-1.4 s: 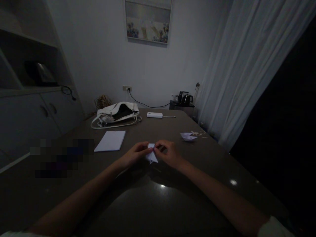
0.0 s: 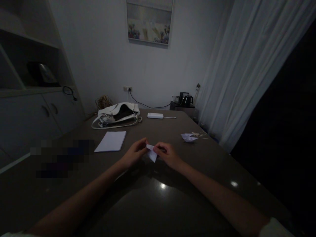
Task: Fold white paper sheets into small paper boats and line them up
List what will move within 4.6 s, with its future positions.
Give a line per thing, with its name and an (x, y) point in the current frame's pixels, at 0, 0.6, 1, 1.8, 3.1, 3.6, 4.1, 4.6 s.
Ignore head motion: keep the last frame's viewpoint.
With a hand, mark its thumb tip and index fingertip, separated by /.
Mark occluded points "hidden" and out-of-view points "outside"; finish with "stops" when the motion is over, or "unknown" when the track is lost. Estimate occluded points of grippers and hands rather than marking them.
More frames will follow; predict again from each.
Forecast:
left hand: (152, 148)/(150, 148) (149, 142)/(151, 146) (153, 145)/(153, 150) (153, 148)/(151, 142) (151, 144)/(151, 145) (151, 148)/(150, 148) stops
right hand: (154, 148)/(153, 151) (154, 149)/(155, 152) (156, 146)/(158, 149) (154, 149)/(158, 147) (153, 148)/(158, 147) (157, 144)/(157, 145) (156, 145)/(157, 149) (155, 146)/(155, 154)

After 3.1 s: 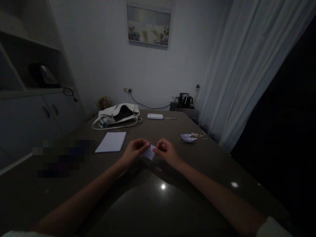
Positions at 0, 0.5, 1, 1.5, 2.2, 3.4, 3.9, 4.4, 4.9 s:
folded white paper: (150, 151) (154, 151) (155, 153) (154, 149) (153, 145) (151, 152) (153, 148) (153, 148) (156, 145)
left hand: (151, 144)/(151, 146) (151, 148)/(150, 149) (151, 148)/(150, 149) (150, 147)/(149, 147) (150, 148)/(148, 148) (152, 145)/(148, 149) (152, 145)/(151, 149) (151, 144)/(151, 153) (153, 151)/(155, 143)
right hand: (153, 149)/(158, 147) (156, 145)/(157, 146) (156, 145)/(157, 149) (155, 147)/(155, 154) (155, 147)/(156, 156) (152, 157)/(153, 163) (153, 154)/(153, 159) (153, 153)/(153, 159) (157, 149)/(158, 153)

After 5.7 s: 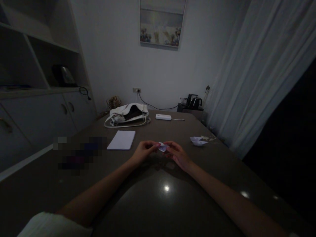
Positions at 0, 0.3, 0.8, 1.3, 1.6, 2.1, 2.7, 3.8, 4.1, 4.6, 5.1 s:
folded white paper: (162, 147) (162, 148) (163, 147) (162, 150) (161, 152) (162, 152) (164, 154) (167, 153) (166, 154) (162, 155) (161, 153)
left hand: (160, 146)/(161, 147) (161, 145)/(160, 150) (161, 147)/(159, 149) (160, 147)/(161, 142) (161, 147)/(162, 145) (162, 153)/(162, 146) (162, 155)/(164, 148) (163, 151)/(161, 154) (163, 151)/(160, 155) (163, 150)/(161, 152) (160, 148)/(158, 152)
right hand: (167, 148)/(165, 145) (167, 147)/(165, 147) (166, 147)/(167, 147) (165, 148)/(167, 151) (165, 150)/(166, 153) (166, 149)/(166, 150) (164, 149)/(165, 151) (167, 147)/(170, 150) (167, 147)/(170, 149) (164, 150)/(166, 148) (166, 147)/(167, 151)

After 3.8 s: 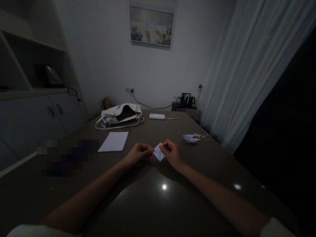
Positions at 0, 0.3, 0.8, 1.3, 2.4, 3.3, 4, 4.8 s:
folded white paper: (159, 152) (159, 153) (155, 154) (154, 152) (153, 156) (156, 150) (156, 146) (155, 146)
left hand: (155, 150)/(154, 154) (156, 150)/(153, 154) (155, 149)/(154, 151) (153, 148)/(152, 152) (155, 148)/(153, 153) (155, 148)/(153, 154) (152, 146)/(151, 143) (153, 150)/(153, 143)
right hand: (160, 146)/(163, 149) (160, 146)/(163, 148) (157, 149)/(159, 147) (159, 146)/(160, 150) (156, 151)/(159, 159) (157, 149)/(159, 155) (160, 145)/(160, 143) (158, 148)/(157, 143)

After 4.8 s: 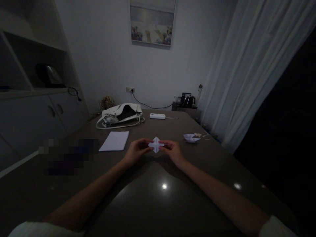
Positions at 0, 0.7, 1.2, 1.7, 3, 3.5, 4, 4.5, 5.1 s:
folded white paper: (156, 145) (155, 146) (156, 147) (156, 148) (154, 147) (149, 155) (152, 149) (153, 148) (155, 143)
left hand: (154, 149)/(154, 142) (153, 151)/(156, 141) (154, 148)/(157, 147) (155, 148)/(152, 157) (155, 146)/(153, 155) (154, 145)/(149, 154) stops
right hand: (158, 148)/(157, 142) (158, 149)/(157, 144) (160, 146)/(158, 144) (160, 145)/(159, 147) (155, 151)/(155, 157) (153, 156)/(155, 162) (155, 151)/(157, 156) (155, 150)/(157, 156) (158, 147)/(159, 152)

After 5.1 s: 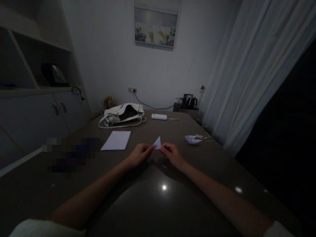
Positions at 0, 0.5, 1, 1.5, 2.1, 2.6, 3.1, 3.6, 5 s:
folded white paper: (157, 144) (154, 150) (151, 156) (156, 150) (157, 153) (158, 152) (158, 152) (157, 150) (156, 148)
left hand: (156, 146)/(150, 156) (157, 148)/(152, 158) (155, 144)/(150, 154) (158, 150)/(159, 148) (159, 156)/(160, 149) (159, 154)/(161, 150) (159, 153)/(161, 149) (157, 150)/(159, 148) (158, 150)/(156, 148)
right hand: (160, 147)/(161, 152) (156, 153)/(157, 158) (155, 157)/(157, 161) (159, 148)/(160, 149) (158, 151)/(159, 152) (158, 151)/(160, 152) (158, 150)/(160, 152) (159, 149)/(159, 147) (156, 153)/(159, 158)

